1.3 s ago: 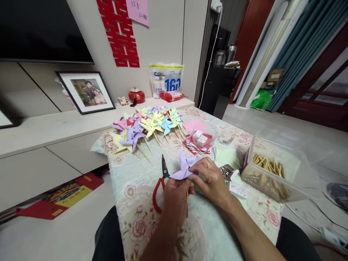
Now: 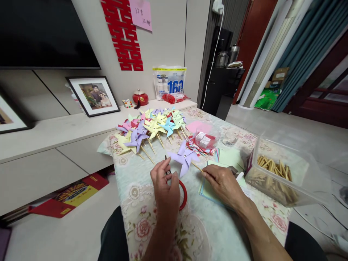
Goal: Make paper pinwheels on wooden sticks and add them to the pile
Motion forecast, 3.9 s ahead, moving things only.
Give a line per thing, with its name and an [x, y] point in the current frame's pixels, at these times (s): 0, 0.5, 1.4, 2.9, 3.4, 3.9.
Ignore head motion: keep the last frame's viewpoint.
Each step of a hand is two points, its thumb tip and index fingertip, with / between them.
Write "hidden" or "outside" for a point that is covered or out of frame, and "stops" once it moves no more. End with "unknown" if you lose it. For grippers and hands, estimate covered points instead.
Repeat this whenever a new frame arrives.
purple paper pinwheel on a stick: [184, 157] [180, 165] [186, 148] [144, 142] stops
left hand: [176, 172]/[169, 159] [180, 172]/[178, 171] [180, 179]/[184, 170] unknown
right hand: [203, 172]/[203, 179] [203, 176]/[204, 183] [202, 169]/[199, 172] [156, 161]/[157, 162] [154, 162]/[156, 162] [166, 167]/[165, 167]

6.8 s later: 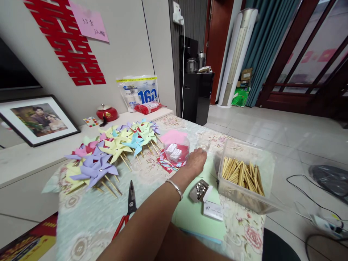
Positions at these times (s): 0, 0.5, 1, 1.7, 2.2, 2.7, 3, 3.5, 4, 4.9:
small light green paper square: [207, 167] [207, 165] [163, 173] outside outside outside outside outside outside outside
left hand: [200, 163]/[205, 159] [199, 156]/[200, 157] [150, 181]/[150, 181] outside outside outside outside outside outside outside

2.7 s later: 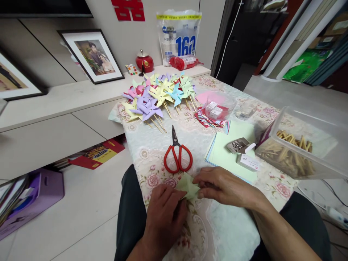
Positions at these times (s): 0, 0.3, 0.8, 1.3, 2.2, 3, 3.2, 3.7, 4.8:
small light green paper square: [189, 188] [188, 190] [195, 199] [202, 202] [203, 203] [203, 199] [203, 197] [205, 195] [198, 183]
left hand: [182, 200]/[188, 196] [179, 202]/[185, 196] [184, 184]/[184, 187] [190, 185]/[192, 188] [191, 185]/[193, 188] [190, 184]/[191, 181] [185, 195]/[190, 182] [197, 208]/[204, 202] [186, 190]/[188, 176]
right hand: [197, 195]/[195, 189] [194, 205]/[193, 195] [196, 178]/[196, 180] [195, 184]/[197, 184] [195, 185]/[194, 179] [197, 177]/[192, 167] [206, 164]/[202, 160] [206, 166]/[201, 164] [201, 179]/[198, 171]

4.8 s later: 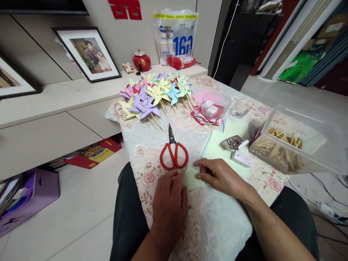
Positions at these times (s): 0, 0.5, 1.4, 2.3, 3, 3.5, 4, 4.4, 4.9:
small light green paper square: [193, 179] [192, 177] [189, 177] [196, 180] [198, 179] [196, 181] [196, 193] [198, 198] [200, 198]
left hand: [181, 186]/[183, 172] [198, 201]/[197, 185] [198, 209]/[196, 187] [201, 212]/[197, 189] [202, 213]/[199, 189] [191, 204]/[191, 185] [185, 196]/[190, 194] [192, 200]/[194, 195] [196, 197]/[195, 201]
right hand: [196, 175]/[193, 168] [197, 175]/[194, 169] [195, 178]/[189, 174] [208, 211]/[194, 193] [222, 194]/[213, 182] [204, 181]/[199, 173] [214, 190]/[199, 171] [199, 197]/[201, 198] [198, 202]/[198, 195]

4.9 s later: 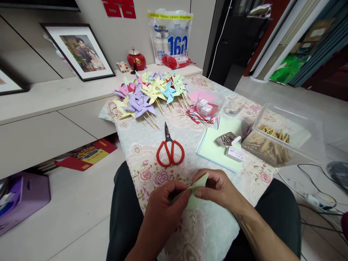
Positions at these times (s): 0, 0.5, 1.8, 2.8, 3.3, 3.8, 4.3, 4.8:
small light green paper square: [195, 191] [199, 188] [201, 195] [191, 178] [192, 185] [195, 186] [195, 185] [191, 193]
left hand: [191, 190]/[191, 194] [193, 191]/[194, 194] [195, 194]/[193, 174] [183, 185]/[188, 179] [181, 201]/[190, 191] [195, 214]/[195, 196] [200, 221]/[197, 198] [192, 216]/[191, 195]
right hand: [194, 194]/[194, 188] [192, 189]/[197, 189] [197, 192]/[188, 165] [201, 187]/[193, 186] [203, 198]/[196, 197] [203, 205]/[195, 196] [205, 206]/[197, 194] [199, 197]/[189, 189]

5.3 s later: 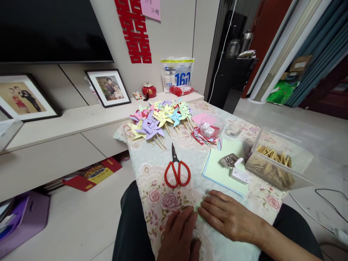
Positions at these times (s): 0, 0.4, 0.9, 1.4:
small light green paper square: [199, 212] [194, 207] [169, 196] [173, 199]
left hand: [188, 234]/[196, 215] [182, 222]/[175, 195] [172, 192]/[171, 191] [174, 197]/[172, 198]
right hand: [208, 216]/[198, 212] [209, 202]/[197, 199] [182, 200]/[175, 194] [178, 177]/[175, 162]

